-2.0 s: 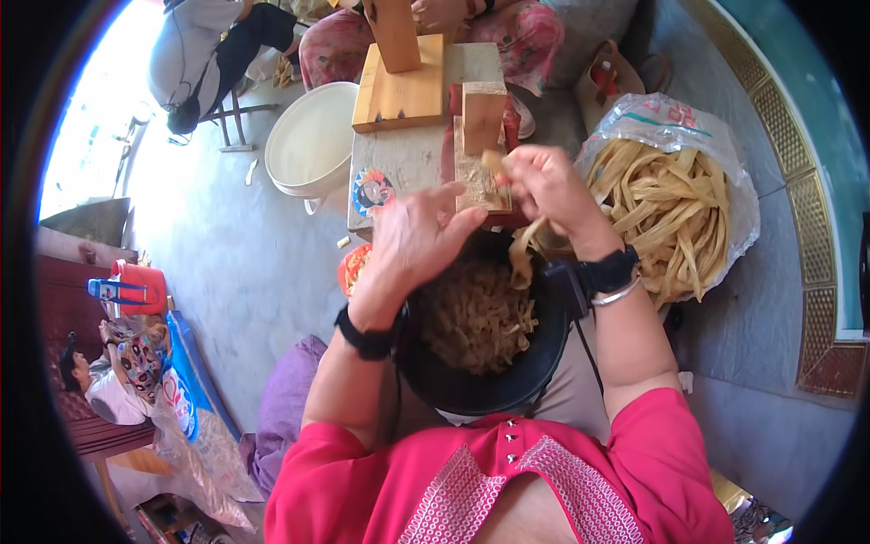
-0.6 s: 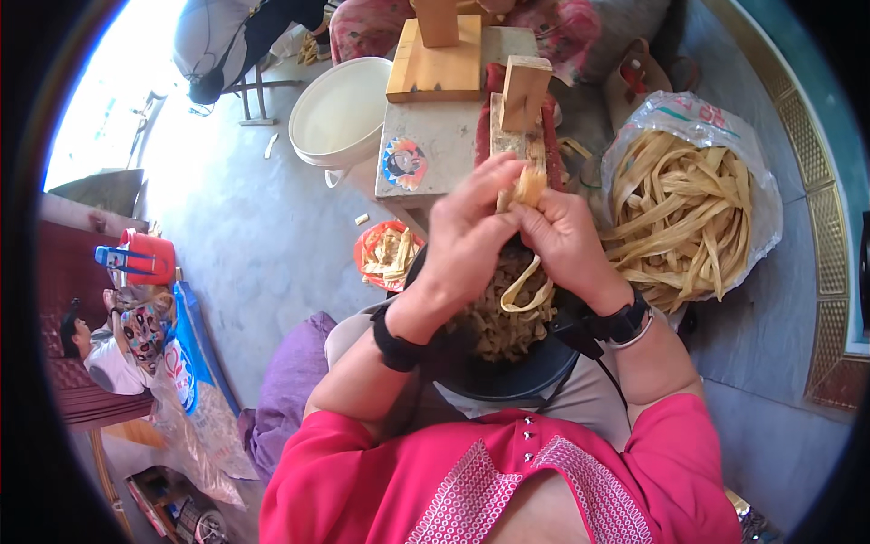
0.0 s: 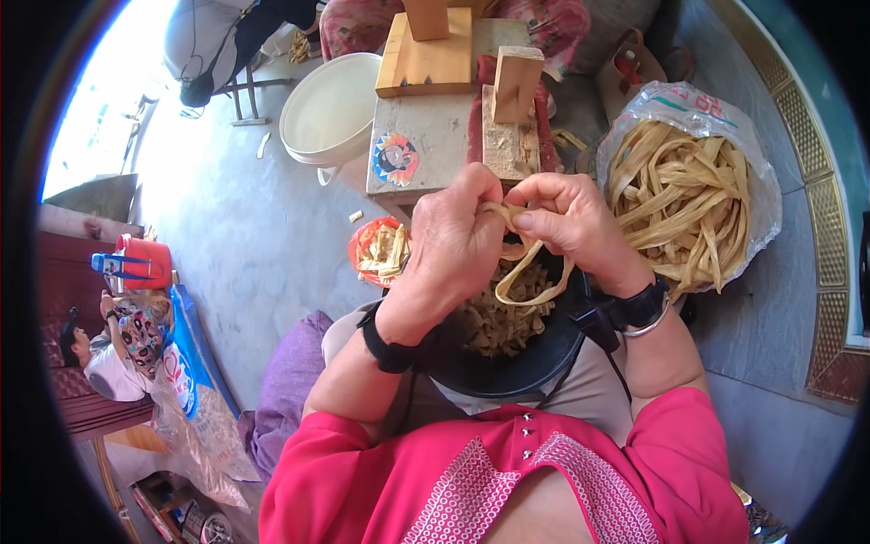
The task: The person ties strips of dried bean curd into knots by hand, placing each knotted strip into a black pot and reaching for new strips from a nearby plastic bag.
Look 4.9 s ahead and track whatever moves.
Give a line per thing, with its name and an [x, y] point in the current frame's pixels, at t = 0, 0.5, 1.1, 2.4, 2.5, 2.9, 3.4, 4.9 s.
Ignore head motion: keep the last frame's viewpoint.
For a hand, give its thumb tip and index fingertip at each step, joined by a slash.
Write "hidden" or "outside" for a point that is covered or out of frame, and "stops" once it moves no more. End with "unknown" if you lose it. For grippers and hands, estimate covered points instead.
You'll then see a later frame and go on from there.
long pale-yellow bean curd strip: [518, 238] [522, 222] [536, 218] [526, 224] [534, 250] [456, 209] [497, 195] [526, 205]
left hand: [484, 207]/[490, 202] [516, 229]/[498, 217] [491, 211]/[475, 196] [513, 192]/[502, 181] [514, 176]/[523, 170] [365, 129]/[402, 136] [508, 204]/[516, 162] [499, 201]/[487, 226]
right hand: [519, 214]/[507, 204] [537, 199]/[524, 196] [549, 215]/[551, 218] [528, 138]/[523, 155] [514, 156]/[503, 178] [476, 216]/[480, 232] [499, 204]/[494, 194] [547, 196]/[534, 208]

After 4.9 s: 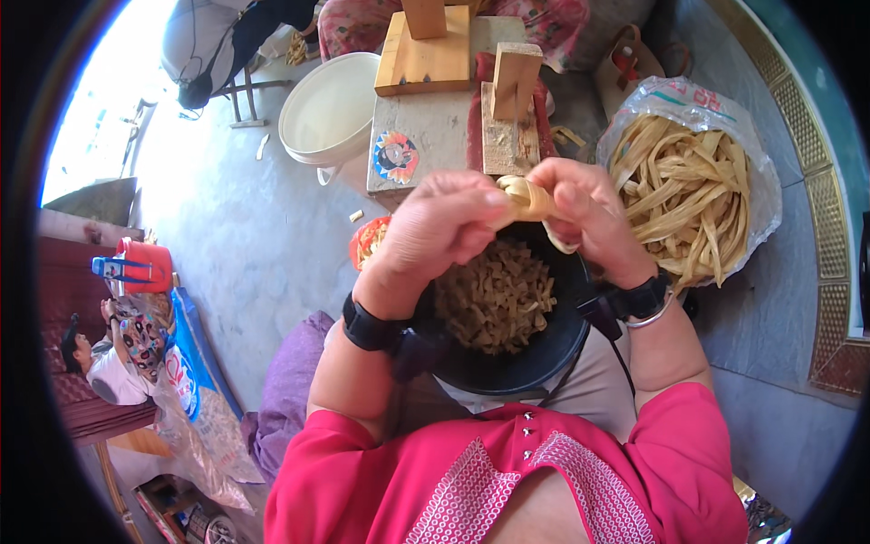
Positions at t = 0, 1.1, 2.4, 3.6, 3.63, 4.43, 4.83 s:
long pale-yellow bean curd strip: [527, 200] [520, 114] [489, 211] [524, 199] [524, 195] [523, 212] [533, 228]
left hand: [500, 196]/[489, 221] [503, 125]/[491, 121] [485, 193]/[495, 155] [496, 196]/[490, 186] [497, 195]/[491, 184] [492, 207]/[473, 203] [516, 247]/[500, 243]
right hand: [548, 190]/[536, 203] [545, 115]/[545, 113] [510, 220]/[483, 190] [553, 199]/[531, 190] [553, 196]/[532, 186] [554, 209]/[558, 216] [556, 220]/[564, 221]

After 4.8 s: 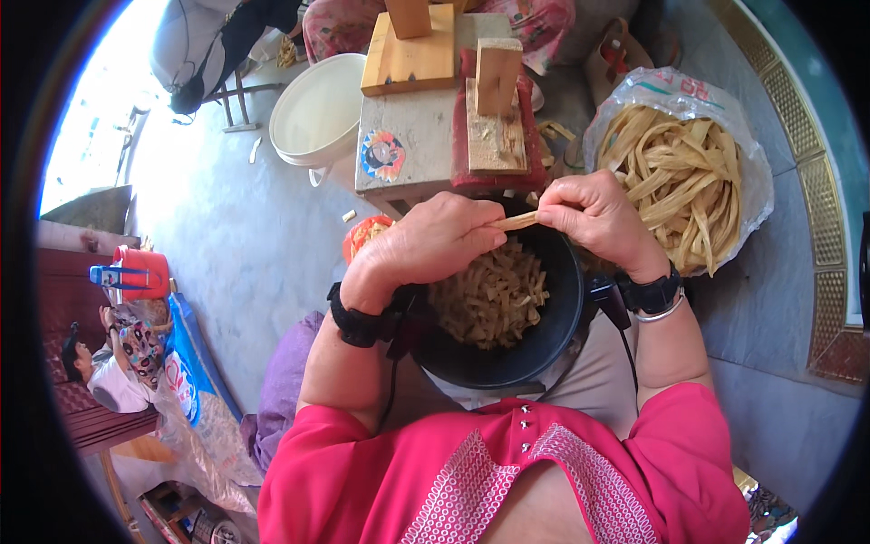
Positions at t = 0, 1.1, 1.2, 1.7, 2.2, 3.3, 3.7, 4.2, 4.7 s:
long pale-yellow bean curd strip: [517, 220] [486, 262] [483, 182] [421, 193] [499, 174] [506, 191] [512, 212] [503, 183] [519, 200]
left hand: [500, 239]/[485, 237] [490, 157]/[499, 147] [470, 147]/[501, 156] [286, 145]/[338, 127] [483, 195]/[495, 180] [485, 179]/[481, 174] [489, 185]/[493, 183] [509, 201]/[478, 202] [471, 192]/[458, 192]
right hand: [539, 212]/[548, 213] [483, 162]/[476, 179] [482, 161]/[474, 178] [467, 206]/[448, 227] [498, 175]/[485, 195] [523, 182]/[512, 187] [521, 193]/[518, 207] [520, 173]/[507, 181] [549, 192]/[548, 201]

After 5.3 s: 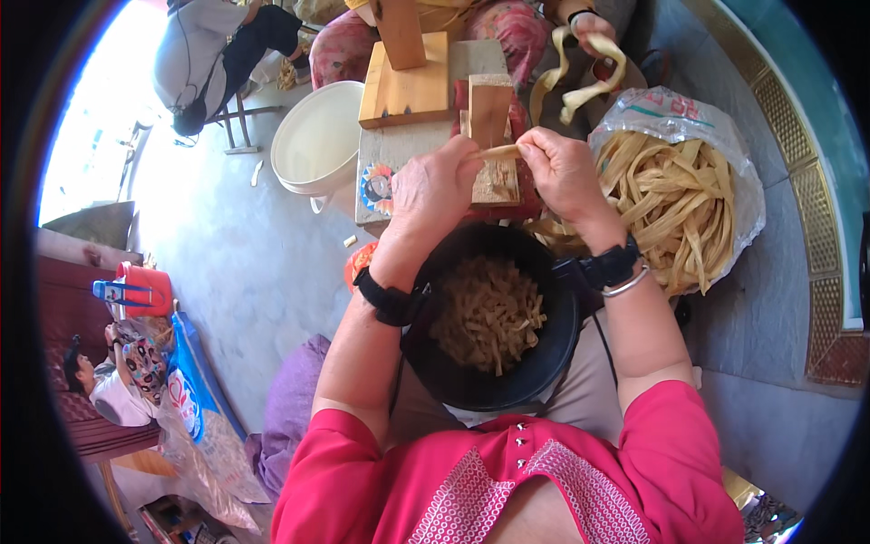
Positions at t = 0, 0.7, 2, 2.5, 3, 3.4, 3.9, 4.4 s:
long pale-yellow bean curd strip: [499, 152] [476, 218] [492, 241] [497, 236] [505, 232] [510, 238] [517, 240] [505, 195]
left hand: [476, 160]/[472, 154] [456, 182]/[481, 185] [470, 231]/[472, 221] [473, 230]/[477, 226] [506, 248]/[492, 240] [492, 234]/[488, 247] [476, 257]/[465, 251] [475, 202]/[472, 190]
right hand: [519, 148]/[521, 150] [488, 194]/[478, 227] [498, 220]/[499, 239] [498, 239]/[495, 235] [516, 228]/[499, 240] [523, 210]/[513, 236] [548, 234]/[548, 243] [528, 193]/[534, 198]

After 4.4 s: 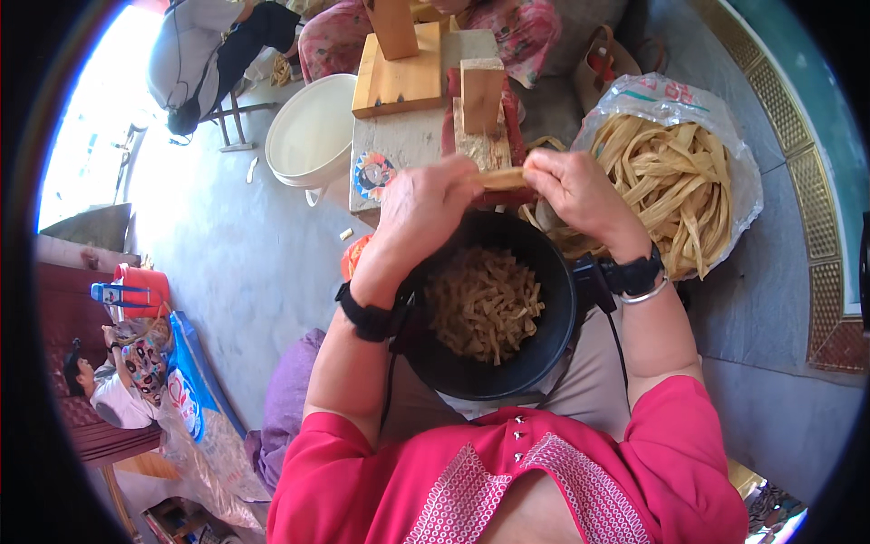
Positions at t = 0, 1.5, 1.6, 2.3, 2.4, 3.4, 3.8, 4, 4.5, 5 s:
long pale-yellow bean curd strip: [502, 178] [445, 199] [453, 197] [485, 235] [477, 227] [492, 222] [488, 221] [494, 235] [498, 152] [483, 125]
left hand: [472, 185]/[468, 173] [376, 186]/[401, 155] [419, 191]/[433, 159] [465, 235]/[473, 227] [460, 226]/[467, 220] [468, 223]/[444, 269] [458, 238]/[443, 246] [493, 249]/[479, 229] [472, 165]/[467, 156] [467, 133]/[460, 124]
right hand: [525, 176]/[532, 181] [468, 213]/[453, 224] [467, 216]/[453, 219] [494, 224]/[499, 242] [486, 233]/[485, 238] [510, 216]/[501, 213] [520, 219]/[524, 225] [508, 228]/[513, 233] [523, 149]/[527, 154] [509, 119]/[509, 124]

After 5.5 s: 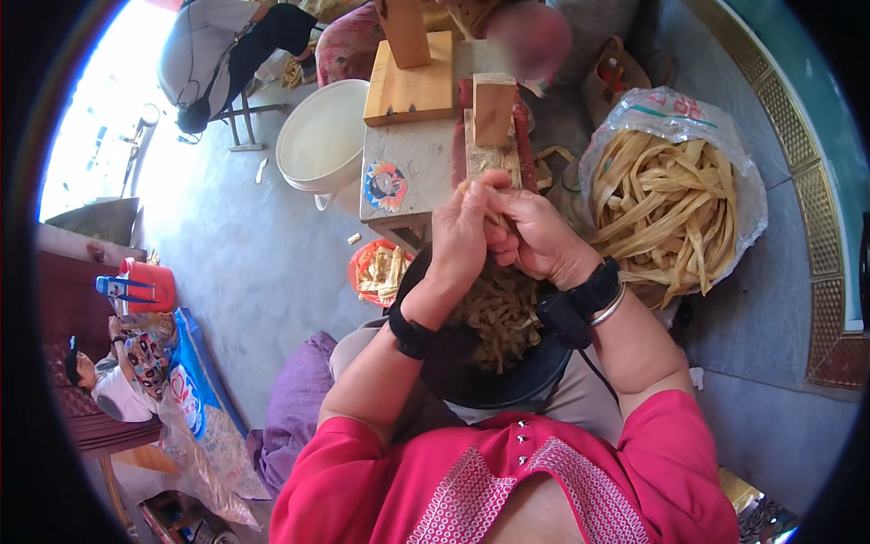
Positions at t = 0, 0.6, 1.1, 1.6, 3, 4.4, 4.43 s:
long pale-yellow bean curd strip: [495, 218] [474, 212] [495, 242] [477, 238] [494, 254] [505, 250] [512, 247]
left hand: [470, 179]/[501, 184] [442, 210]/[457, 179] [472, 234]/[478, 228] [456, 226]/[457, 224] [476, 259]/[485, 255] [505, 261]/[492, 242] [506, 263]/[492, 249]
right hand: [487, 187]/[479, 209] [476, 226]/[464, 232] [500, 211]/[497, 237] [494, 236]/[482, 233] [510, 256]/[493, 250] [515, 241]/[523, 249] [516, 241]/[525, 249]

